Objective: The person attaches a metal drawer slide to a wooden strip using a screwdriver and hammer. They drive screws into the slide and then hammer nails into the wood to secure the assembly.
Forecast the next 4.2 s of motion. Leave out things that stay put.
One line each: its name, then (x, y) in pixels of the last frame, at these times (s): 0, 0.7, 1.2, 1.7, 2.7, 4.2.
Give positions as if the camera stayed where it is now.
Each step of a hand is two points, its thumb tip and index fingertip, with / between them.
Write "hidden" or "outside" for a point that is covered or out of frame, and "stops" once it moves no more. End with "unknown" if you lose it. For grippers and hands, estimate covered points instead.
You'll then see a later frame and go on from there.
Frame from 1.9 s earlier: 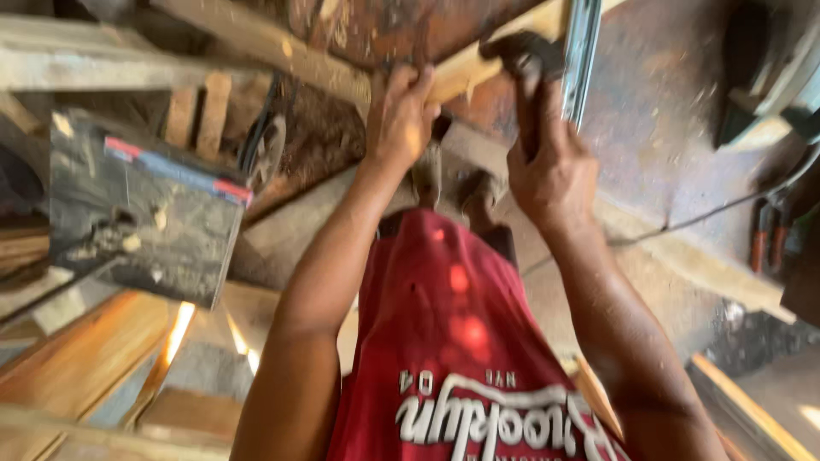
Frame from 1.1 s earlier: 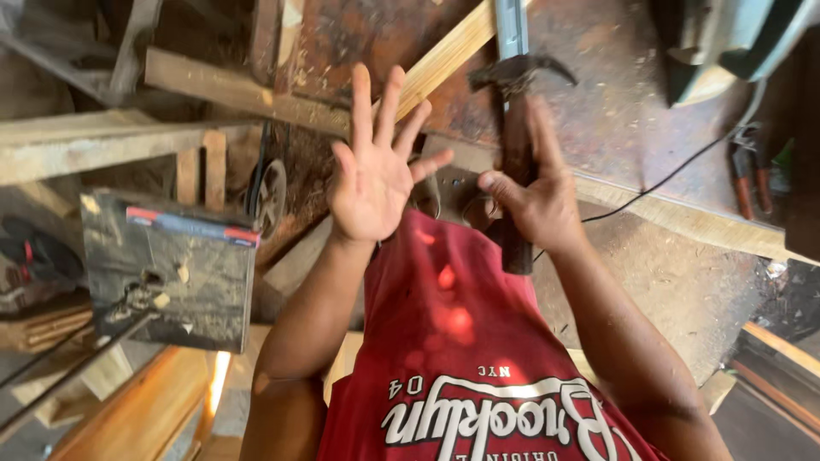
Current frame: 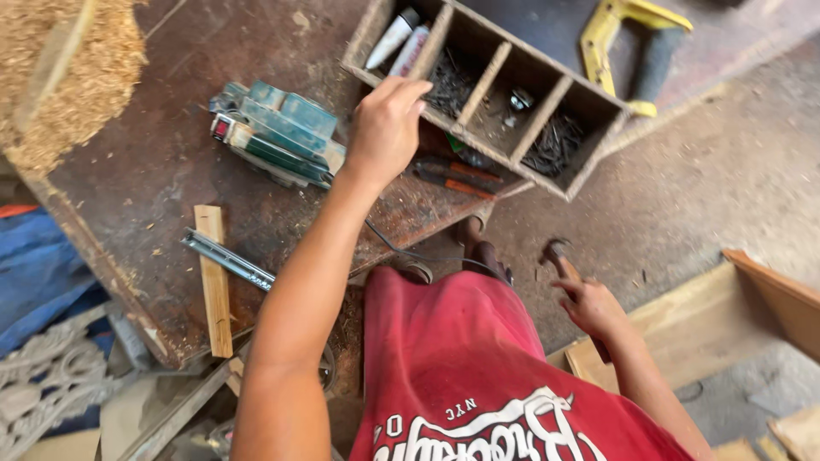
claw hammer with wooden handle: (573, 282) (606, 269) (602, 263) (600, 268) (575, 295) (379, 242)
left hand: (418, 106)/(425, 90) (460, 83)/(457, 85) (457, 96)/(458, 107) (451, 97)/(452, 103) (341, 235)/(342, 235) (353, 230)/(354, 232)
right hand: (559, 298)/(554, 282) (594, 285)/(590, 268) (591, 279)/(584, 263) (587, 279)/(582, 263) (570, 320)/(557, 286) (394, 264)/(371, 232)

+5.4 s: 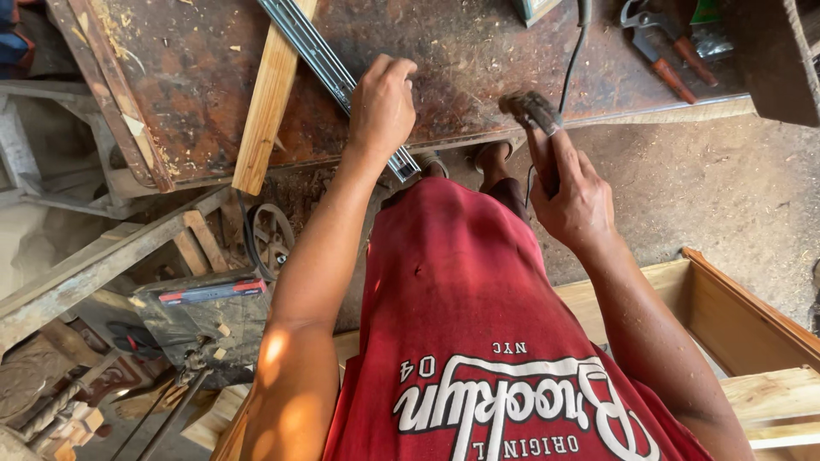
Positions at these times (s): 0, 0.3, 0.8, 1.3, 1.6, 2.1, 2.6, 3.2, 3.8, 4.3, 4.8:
claw hammer with wooden handle: (542, 143) (536, 147) (528, 140) (375, 96) (346, 73) (301, 56) (290, 43) (299, 67) (290, 61) (558, 149) (673, 119)
light wooden strip: (273, 83) (273, 83) (273, 83) (240, 105) (246, 107) (267, 102) (270, 94) (287, 106) (273, 89) (266, 66) (220, 48)
left hand: (414, 81)/(419, 71) (442, 70)/(442, 62) (308, 97)/(312, 94) (261, 56)/(254, 52) (267, 59)/(258, 57) (291, 59)/(264, 40) (300, 94)/(259, 65) (286, 97)/(256, 66) (285, 89)/(262, 67) (284, 71)/(248, 29) outside
right hand: (538, 174)/(557, 120) (538, 177)/(555, 123) (520, 169)/(535, 102) (388, 128)/(377, 68) (372, 112)/(348, 46) (351, 95)/(298, 28) (332, 90)/(279, 22) (330, 102)/(276, 30) (336, 109)/(289, 46) (554, 178)/(583, 116) (662, 162)/(703, 100)

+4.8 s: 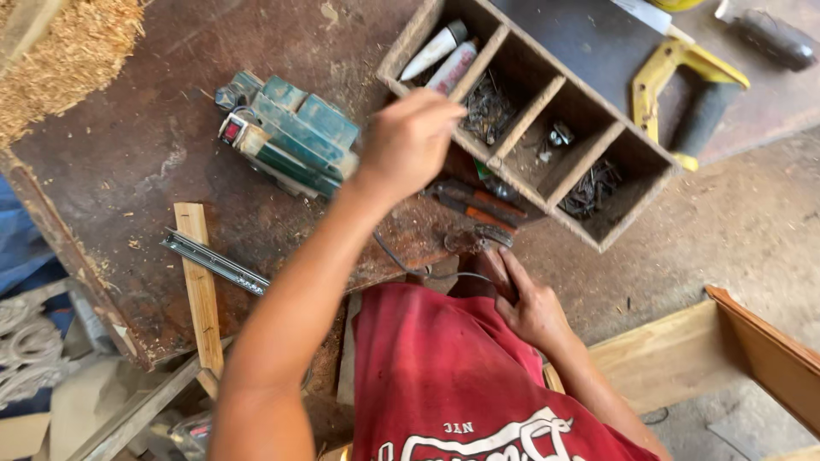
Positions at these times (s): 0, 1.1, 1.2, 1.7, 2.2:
claw hammer with wooden handle: (493, 262) (497, 255) (491, 261) (456, 267) (449, 277)
left hand: (449, 122)/(456, 116) (496, 132)/(497, 134) (459, 140)/(463, 142) (348, 189)/(349, 186) (427, 116)/(437, 116)
right hand: (501, 296)/(507, 244) (511, 289)/(509, 239) (504, 292)/(501, 242) (462, 304)/(469, 254) (459, 309)/(463, 260)

